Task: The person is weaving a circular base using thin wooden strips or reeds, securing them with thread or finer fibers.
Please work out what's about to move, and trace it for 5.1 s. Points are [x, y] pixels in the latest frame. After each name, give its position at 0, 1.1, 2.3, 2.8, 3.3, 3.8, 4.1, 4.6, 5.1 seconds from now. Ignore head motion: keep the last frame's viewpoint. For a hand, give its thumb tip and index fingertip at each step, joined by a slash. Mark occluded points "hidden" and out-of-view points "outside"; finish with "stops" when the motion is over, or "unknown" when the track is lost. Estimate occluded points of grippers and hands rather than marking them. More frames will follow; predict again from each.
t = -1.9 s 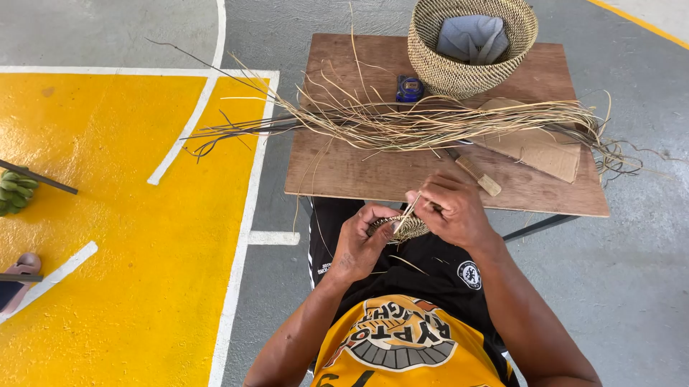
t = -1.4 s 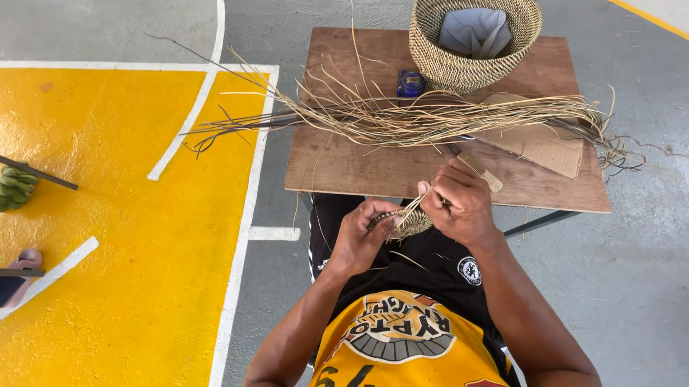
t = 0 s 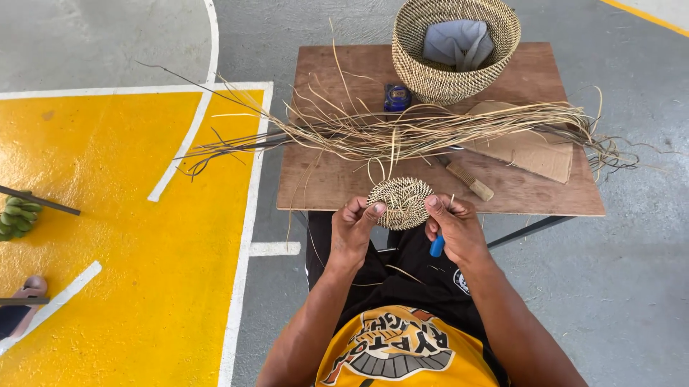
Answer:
round woven reed base: [401, 203] [395, 195] [400, 218] [395, 184] [408, 175] [406, 162] stops
blue-handled awl: [439, 242] [440, 252] [443, 256] [464, 241] [558, 219] [662, 195] [630, 206] [611, 195] [610, 188]
left hand: [380, 205]/[381, 207] [371, 213]/[375, 221] [383, 221]/[390, 220] [390, 174]/[379, 161] [375, 170]/[373, 161] stops
right hand: [432, 200]/[431, 215] [423, 213]/[418, 219] [423, 214]/[427, 230] [429, 192]/[429, 198] [431, 212]/[427, 202] outside/[681, 138] [623, 152]/[617, 149] [622, 154]/[610, 160] [629, 145]/[628, 143]

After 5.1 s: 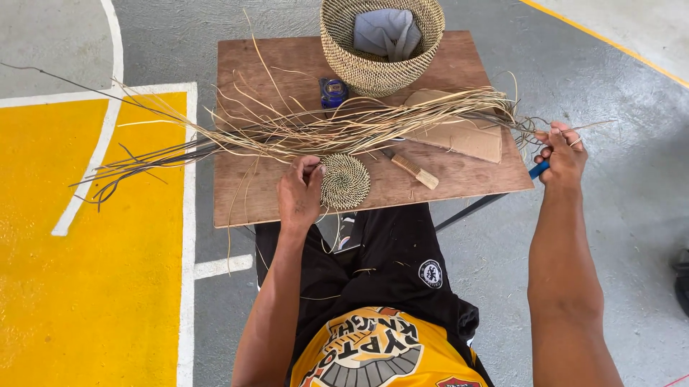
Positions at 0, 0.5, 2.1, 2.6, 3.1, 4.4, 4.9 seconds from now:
blue-handled awl: [540, 168] [547, 171] [586, 183] [588, 177] [590, 169] hidden hidden
long dark reed strand: hidden hidden [560, 135] [562, 128] [563, 121] hidden hidden
bundle of dark reeds: [205, 148] [205, 148] [438, 119] [436, 118] [434, 116] hidden [426, 109]
left hand: [322, 167]/[317, 159] [324, 167]/[315, 158] [373, 116]/[373, 100] [367, 115]/[370, 96] [366, 116]/[371, 98] [359, 115]/[364, 100] [368, 108]/[364, 89]
right hand: [553, 128]/[553, 125] [569, 126]/[565, 129] [630, 149]/[615, 151] unknown

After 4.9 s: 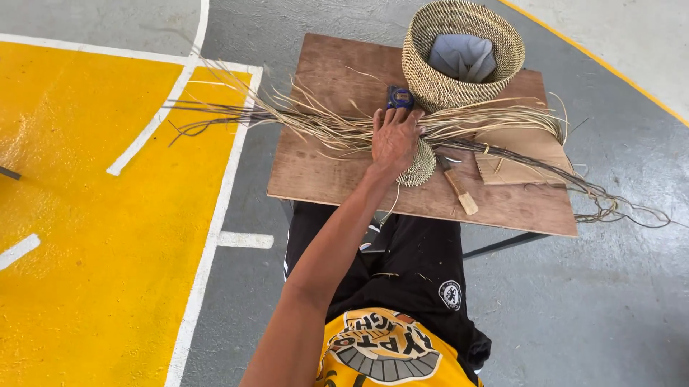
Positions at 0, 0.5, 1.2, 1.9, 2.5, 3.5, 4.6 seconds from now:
blue-handled awl: hidden [624, 239] [451, 244] [557, 242] [426, 261] [443, 253] [474, 181]
long dark reed strand: hidden [519, 225] [422, 213] [381, 248] [390, 239] [406, 240] [420, 228]
left hand: [421, 129]/[421, 111] [375, 153]/[376, 133] [373, 207]/[386, 206] [149, 257]/[158, 255] [375, 241]/[369, 227] [392, 245]/[399, 258] [412, 235]/[415, 222]

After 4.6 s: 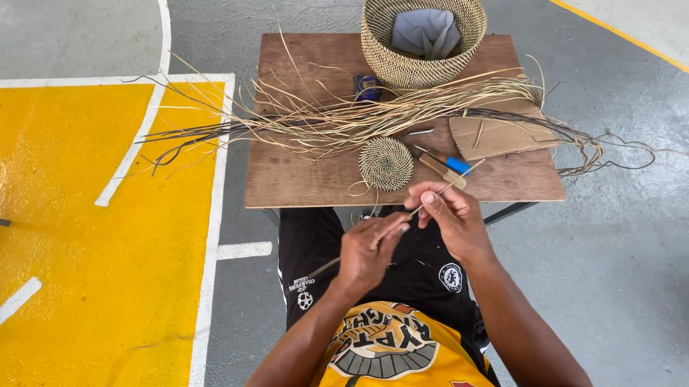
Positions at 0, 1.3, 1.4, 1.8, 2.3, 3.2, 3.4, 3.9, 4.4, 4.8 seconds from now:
long dark reed strand: [407, 217] [390, 238] [392, 237] [385, 246] [384, 241] [385, 236] [385, 236] [386, 234] [393, 230] [419, 218]
left hand: [400, 226]/[402, 211] [384, 246]/[382, 235] [384, 249]/[385, 238] [381, 252]/[380, 245] [376, 245]/[378, 238] [378, 247]/[380, 238] [377, 246]/[377, 240] [375, 252]/[376, 248] [377, 248]/[376, 240] [376, 257]/[378, 252]
right hand: [425, 198]/[414, 192] [431, 193]/[422, 181] [434, 190]/[425, 177] [451, 170]/[440, 160] [429, 196]/[414, 196] [411, 209]/[396, 203] [413, 208]/[398, 201] [418, 204]/[405, 189] [423, 199]/[412, 189] [442, 195]/[431, 188]

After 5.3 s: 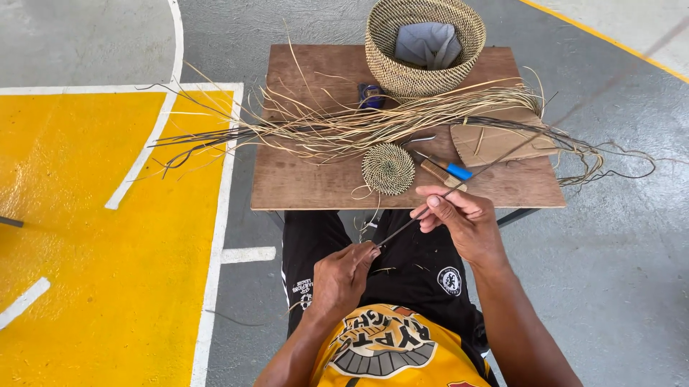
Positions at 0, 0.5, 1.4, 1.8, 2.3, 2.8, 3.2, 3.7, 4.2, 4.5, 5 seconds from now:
long dark reed strand: [436, 204] [465, 194] [509, 195] [477, 192] [469, 205] [470, 209] [461, 200] [443, 201] [414, 245] [237, 265] [399, 242]
left hand: [373, 252]/[372, 246] [373, 245]/[373, 239] [366, 227]/[362, 212] [400, 255]/[399, 246] [396, 257]/[396, 250] [395, 256]/[396, 252] [381, 254]/[380, 249] [394, 240]/[390, 225] [416, 224]/[413, 185] [352, 224]/[360, 203] [392, 250]/[392, 247]
right hand: [433, 199]/[422, 190] [446, 200]/[436, 190] [490, 198]/[476, 195] [467, 203]/[444, 204] [473, 220]/[453, 195] [466, 218]/[455, 205] [499, 195]/[486, 189] [465, 171]/[454, 169] [428, 211]/[426, 190] [490, 147]/[467, 132] [429, 180]/[441, 166]

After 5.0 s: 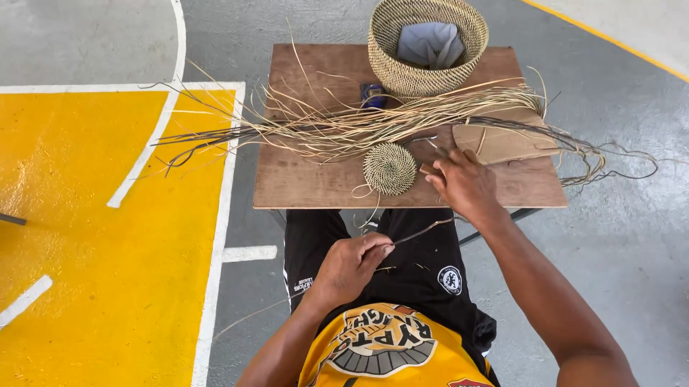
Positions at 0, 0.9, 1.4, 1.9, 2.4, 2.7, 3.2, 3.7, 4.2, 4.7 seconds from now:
wooden-handled knife: [441, 172] [474, 255] [434, 253] [432, 254] [431, 252] [427, 259] [449, 273] [459, 267] [425, 257] [425, 253]
long dark reed strand: [396, 243] [420, 252] [419, 247] [418, 251] [417, 255] [413, 257] [413, 255] [416, 258] [411, 254] [415, 258]
left hand: [390, 251]/[389, 248] [413, 261]/[413, 263] [409, 256]/[406, 258] [406, 260]/[403, 263] [405, 265]/[402, 269] [400, 268]/[397, 274] [396, 268]/[395, 275] [399, 270]/[400, 275] [398, 266]/[399, 268] [406, 267]/[404, 264]
right hand: [426, 181]/[439, 168] [478, 263]/[461, 263] [434, 261]/[423, 260] [433, 255]/[424, 253] [430, 255]/[430, 242] [422, 269]/[413, 242] [438, 240]/[430, 234] [452, 227]/[446, 222] [425, 260]/[414, 249] [428, 258]/[429, 244]

